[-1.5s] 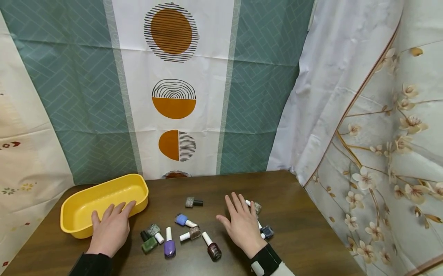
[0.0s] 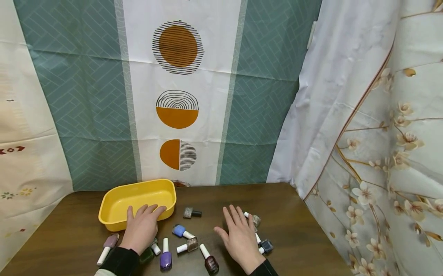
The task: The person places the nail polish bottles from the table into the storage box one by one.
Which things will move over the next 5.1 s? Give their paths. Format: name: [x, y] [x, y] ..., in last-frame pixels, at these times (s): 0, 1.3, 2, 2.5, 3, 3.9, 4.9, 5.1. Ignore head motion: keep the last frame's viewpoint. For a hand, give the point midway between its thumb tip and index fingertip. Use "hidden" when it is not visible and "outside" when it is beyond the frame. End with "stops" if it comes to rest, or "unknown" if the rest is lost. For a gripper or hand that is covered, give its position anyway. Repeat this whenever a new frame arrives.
yellow plastic storage box: [137, 203] [168, 200] [178, 200] stops
left hand: [157, 216] [185, 218] [194, 218] [197, 218] [191, 215] [164, 227] [151, 229] [146, 231]

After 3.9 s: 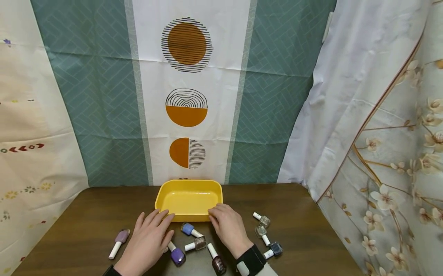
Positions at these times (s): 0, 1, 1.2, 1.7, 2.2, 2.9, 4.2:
left hand: [172, 225] [159, 227] [155, 228] [139, 232] [121, 242] [114, 252] [113, 257]

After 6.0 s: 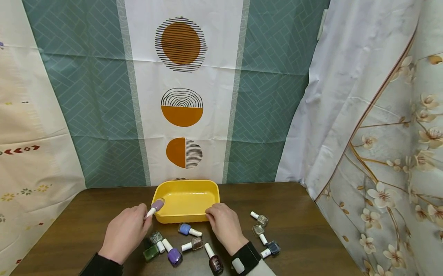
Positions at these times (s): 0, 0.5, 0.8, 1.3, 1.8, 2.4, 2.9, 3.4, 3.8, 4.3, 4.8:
mauve nail polish bottle with white cap: [155, 209] [166, 200] [167, 199] [170, 201] [172, 201] [174, 202] [175, 202] [176, 202] [176, 204] [176, 205] [173, 206]
left hand: [145, 220] [156, 209] [157, 208] [162, 208] [164, 207] [169, 205] [168, 206] [170, 208] [169, 209] [170, 205] [170, 203]

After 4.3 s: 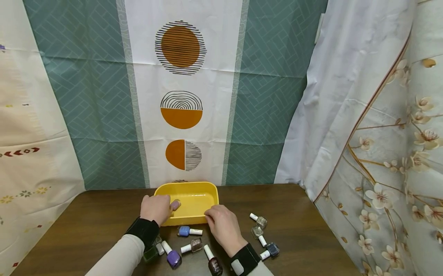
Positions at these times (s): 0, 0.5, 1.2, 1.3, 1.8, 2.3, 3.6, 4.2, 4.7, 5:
left hand: [170, 207] [169, 204] [165, 204] [164, 205] [160, 211] [153, 216] [146, 234] [141, 244] [141, 247] [142, 249]

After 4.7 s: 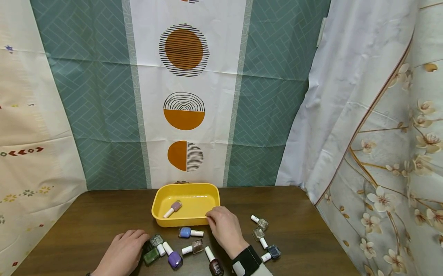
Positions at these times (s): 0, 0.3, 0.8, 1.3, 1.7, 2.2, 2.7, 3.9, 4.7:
green nail polish bottle with black cap: [150, 253] [150, 254] [152, 255] [154, 256] [156, 256] [159, 251] [162, 244] [166, 221] [173, 205]
left hand: [142, 248] [143, 249] [143, 255] [144, 259] [146, 262] [149, 258] [151, 254] [157, 231] [164, 215]

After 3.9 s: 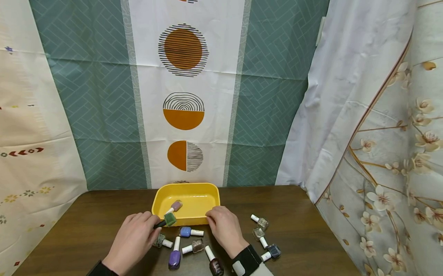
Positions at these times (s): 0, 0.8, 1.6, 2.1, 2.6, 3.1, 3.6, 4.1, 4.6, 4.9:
green nail polish bottle with black cap: [166, 221] [173, 205] [176, 204] [179, 208] [180, 212] stops
left hand: [157, 230] [164, 214] [168, 212] [170, 214] [169, 216] [172, 211] [173, 203] [169, 212] [168, 219] [166, 223]

